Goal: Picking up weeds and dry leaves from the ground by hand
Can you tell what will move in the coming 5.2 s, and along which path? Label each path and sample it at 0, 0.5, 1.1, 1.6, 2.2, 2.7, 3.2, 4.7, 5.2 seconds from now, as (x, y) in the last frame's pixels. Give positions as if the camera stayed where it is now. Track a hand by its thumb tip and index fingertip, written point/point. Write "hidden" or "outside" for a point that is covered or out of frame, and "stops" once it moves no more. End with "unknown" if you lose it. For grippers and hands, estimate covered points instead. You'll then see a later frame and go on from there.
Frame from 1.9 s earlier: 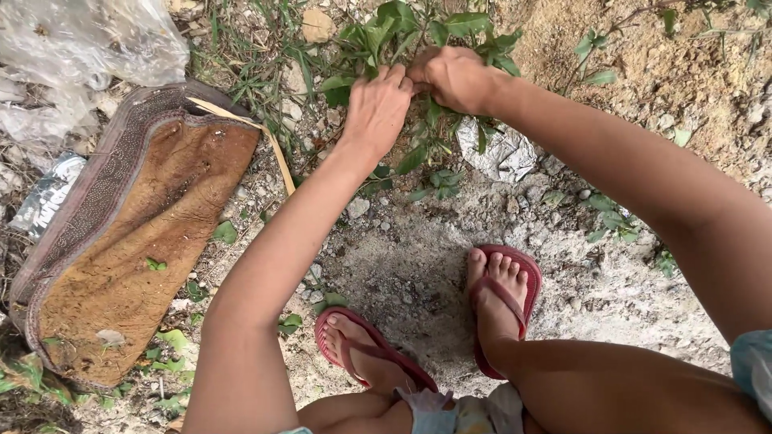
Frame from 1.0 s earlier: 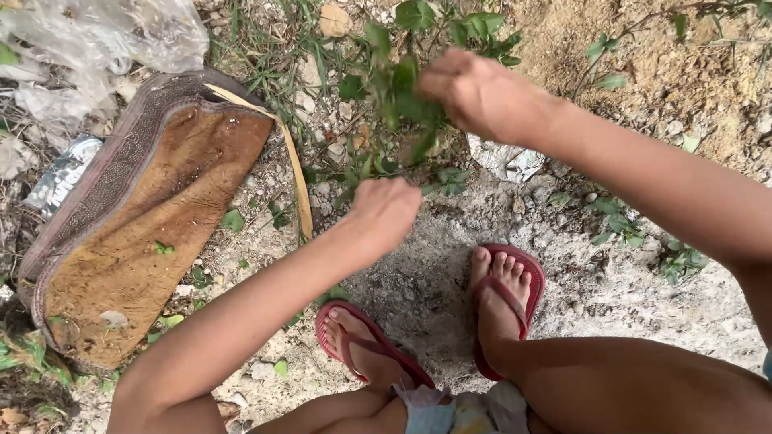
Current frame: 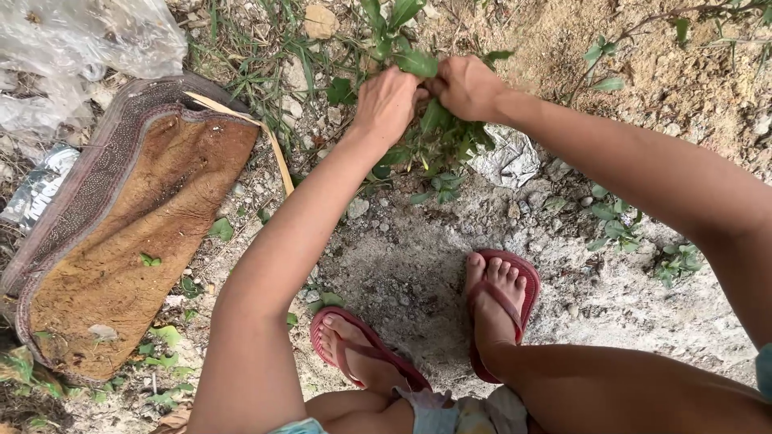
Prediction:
bunch of leafy green weeds: (440, 130) (455, 138) (426, 159) (432, 168) (416, 163) (441, 194) (441, 194) (441, 194) (441, 168)
small narrow-leaved weed: (491, 80) (491, 80) (491, 80) (491, 80) (491, 80) (482, 107) (489, 90) (490, 88) (488, 76)
left hand: (397, 91)/(415, 87) (360, 74)/(391, 29) (382, 105)/(383, 112) (419, 112)/(411, 135) (379, 212)/(380, 196) (425, 145)/(426, 133) (424, 105)/(437, 119) (427, 112)/(419, 117) (417, 104)/(434, 82)
right hand: (431, 82)/(438, 106) (436, 157)/(449, 174) (400, 111)/(403, 111) (432, 107)/(424, 123) (430, 186)/(422, 180) (480, 95)/(476, 86) (448, 121)/(457, 136) (478, 118)/(476, 112) (461, 109)/(465, 112)

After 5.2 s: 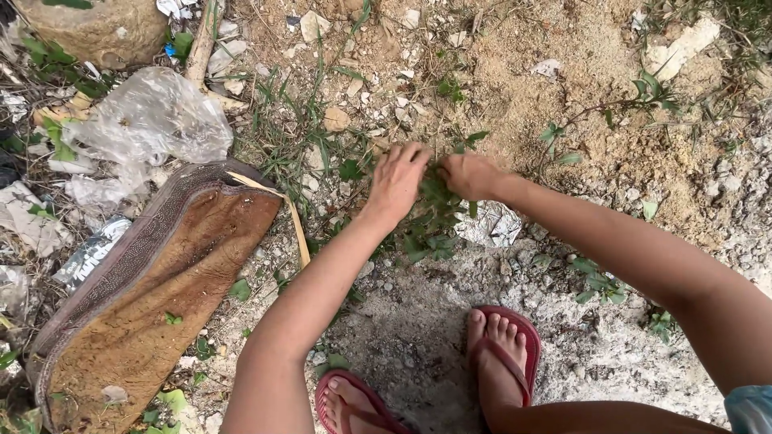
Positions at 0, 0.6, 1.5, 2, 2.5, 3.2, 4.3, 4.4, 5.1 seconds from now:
bunch of leafy green weeds: (428, 217) (426, 220) (374, 227) (396, 258) (402, 266) stops
small narrow-leaved weed: (464, 147) (460, 164) (460, 164) (460, 164) (474, 136) (432, 181) hidden hidden hidden
left hand: (410, 171)/(424, 155) (408, 181)/(429, 177) (352, 257)/(328, 207) (347, 265)/(361, 247) (398, 209)/(410, 200) (432, 185)/(440, 194) (423, 201)/(409, 199) (426, 188)/(415, 185) (441, 117)/(446, 104)
right hand: (448, 176)/(453, 179) (438, 187)/(440, 198) (425, 254)/(407, 220) (440, 272)/(433, 268) (468, 183)/(448, 155) (440, 193)/(452, 210) (479, 155)/(463, 143) (480, 157)/(466, 150) (458, 207)/(457, 213)

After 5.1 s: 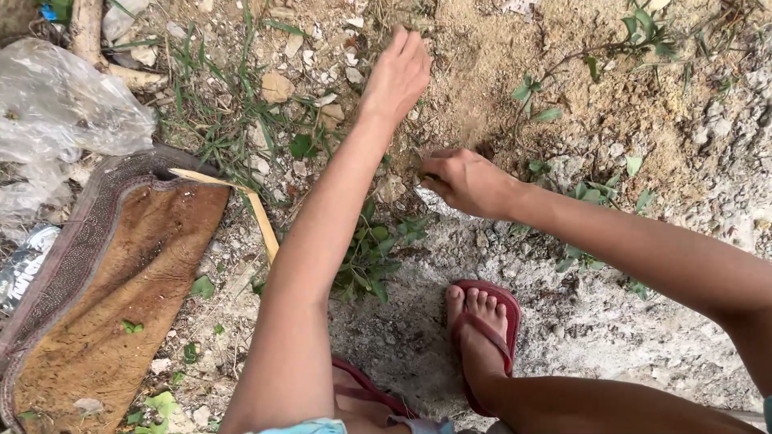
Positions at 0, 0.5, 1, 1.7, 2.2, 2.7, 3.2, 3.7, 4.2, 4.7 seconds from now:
broad-leaved grey-green weed: (594, 205) (594, 205) (594, 205) (594, 205) (594, 205) (573, 241) (575, 235) (574, 239) (584, 219) (579, 227)
thin trailing vine: (533, 89) (533, 89) (533, 89) (584, 99) hidden hidden hidden hidden hidden hidden
left hand: (399, 70)/(405, 53) (399, 102)/(402, 96) (436, 142)/(430, 147) (448, 196)/(442, 183) (528, 176)/(527, 190) (533, 159)/(538, 173) (527, 165)/(532, 177) (525, 163)/(530, 177) (517, 171)/(520, 176) (528, 171)/(522, 178)
right hand: (423, 181)/(423, 187) (410, 206)/(410, 208) (402, 94)/(400, 107) (515, 104)/(521, 109) (548, 174)/(563, 194) (530, 176)/(545, 202) (532, 178)/(544, 206) (536, 177)/(543, 200) (587, 162)/(575, 174) (564, 185)/(563, 188)

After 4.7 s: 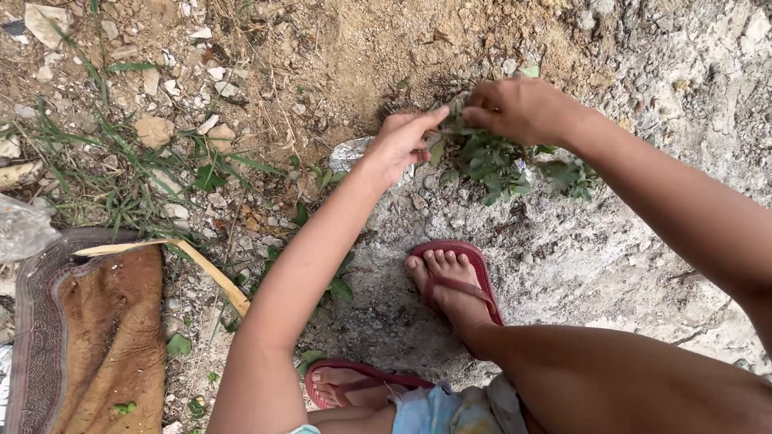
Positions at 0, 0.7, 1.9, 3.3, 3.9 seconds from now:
broad-leaved grey-green weed: (492, 159) (503, 147) (495, 169) (500, 131) (504, 132)
left hand: (441, 118)/(440, 127) (402, 137)/(416, 143) (426, 147)/(429, 175) (288, 234)/(269, 244) (514, 120)/(507, 159)
right hand: (470, 121)/(474, 123) (450, 176)/(444, 173) (446, 130)/(425, 138) (480, 162)/(480, 145) (512, 126)/(508, 147)

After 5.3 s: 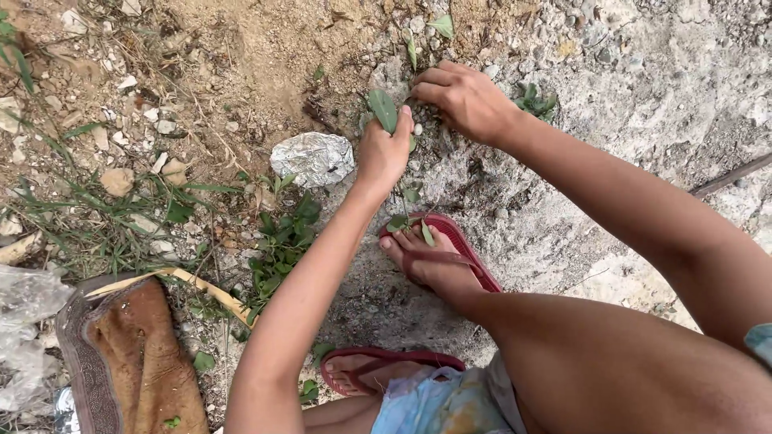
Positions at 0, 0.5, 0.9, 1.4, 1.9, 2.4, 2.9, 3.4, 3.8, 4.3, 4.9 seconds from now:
broad-leaved grey-green weed: (385, 112) (318, 186) (283, 222) hidden hidden hidden hidden hidden hidden hidden hidden
small dark green weed tuft: (534, 102) (534, 102) (534, 102) (534, 102) (527, 121) (521, 138) (519, 167) (407, 173) (261, 242) hidden hidden
left hand: (406, 109)/(414, 137) (344, 191)/(338, 229) (318, 262)/(277, 212) (495, 148)/(498, 107) (496, 136)/(516, 107) (498, 119)/(515, 119) (454, 167)/(453, 169) (330, 186)/(335, 219) (224, 242)/(214, 230) (129, 193)/(94, 196) (120, 181)/(105, 180)
right hand: (441, 98)/(412, 96) (395, 167)/(368, 179) (389, 162)/(370, 147) (518, 145)/(534, 95) (532, 130)/(537, 135) (524, 135)/(521, 150) (508, 173)/(528, 188) (394, 175)/(410, 161) (282, 252)/(267, 205) (318, 230)/(320, 210) (319, 235)/(324, 218)

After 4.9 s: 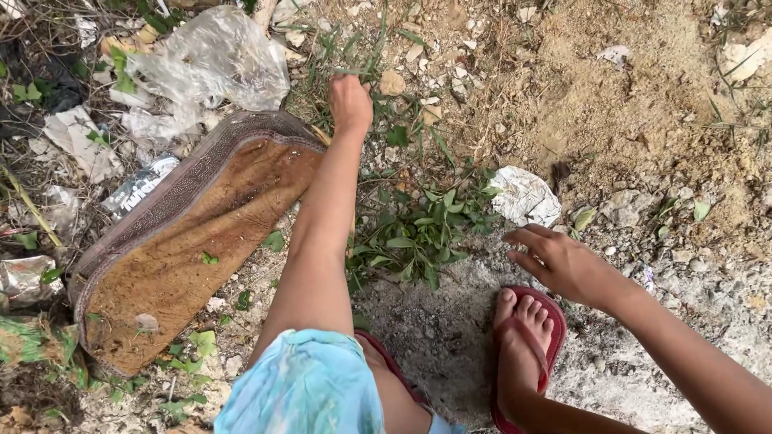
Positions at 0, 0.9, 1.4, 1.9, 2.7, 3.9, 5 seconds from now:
bunch of leafy green weeds: (416, 231) (416, 231) (416, 231) (416, 231) (416, 231) (416, 231) (395, 188)
left hand: (366, 83)/(357, 72) (420, 173)/(424, 178) (407, 178)/(393, 174) (400, 91)/(401, 86) outside outside (415, 216)/(377, 193)
right hand: (511, 253)/(505, 244) (480, 253)/(483, 243) (443, 228)/(465, 221) (432, 45)/(437, 31) outside outside (431, 180)/(381, 188)

